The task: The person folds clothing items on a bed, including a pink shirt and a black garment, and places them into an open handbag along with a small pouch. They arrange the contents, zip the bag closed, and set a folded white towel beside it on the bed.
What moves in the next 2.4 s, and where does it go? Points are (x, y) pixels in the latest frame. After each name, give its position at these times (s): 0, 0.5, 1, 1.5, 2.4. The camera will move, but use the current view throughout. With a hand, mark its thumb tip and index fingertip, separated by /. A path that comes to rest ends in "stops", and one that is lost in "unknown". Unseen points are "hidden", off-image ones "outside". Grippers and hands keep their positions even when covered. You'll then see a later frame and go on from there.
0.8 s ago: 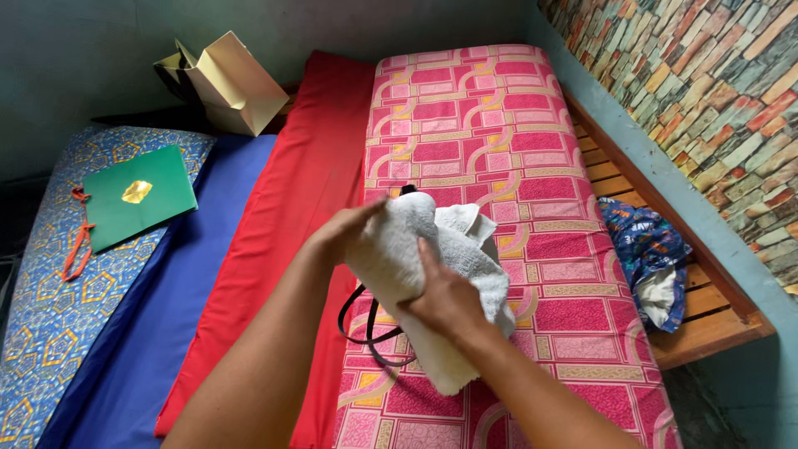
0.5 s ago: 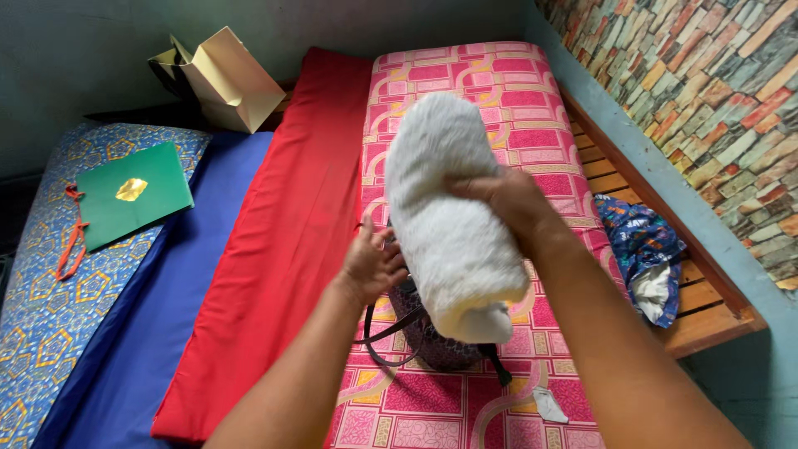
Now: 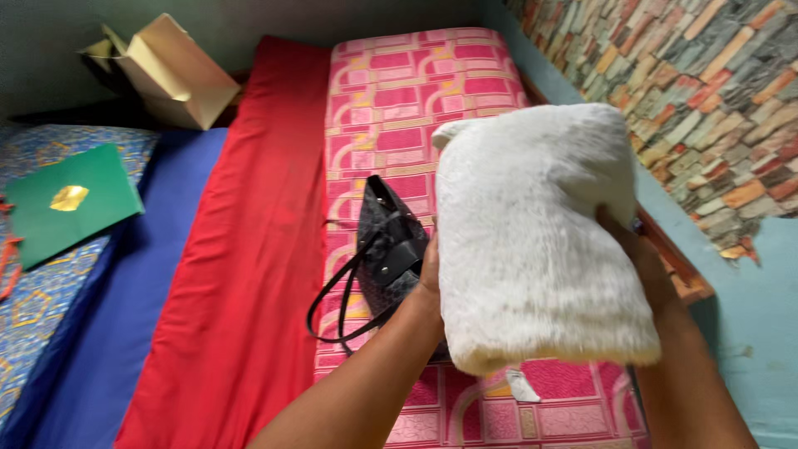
folded white towel: (539, 237) (601, 238) (508, 265) (500, 267) (511, 273)
black patterned handbag: (394, 259) (394, 259) (394, 259) (402, 280) (394, 294)
left hand: (450, 214)/(505, 214) (445, 284)/(463, 304) (367, 316)/(393, 340) (280, 209)/(286, 212) (468, 137)/(435, 144)
right hand: (593, 207)/(563, 210) (640, 207)/(646, 214) (538, 246)/(516, 262) (483, 273)/(492, 250) (510, 305)/(523, 294)

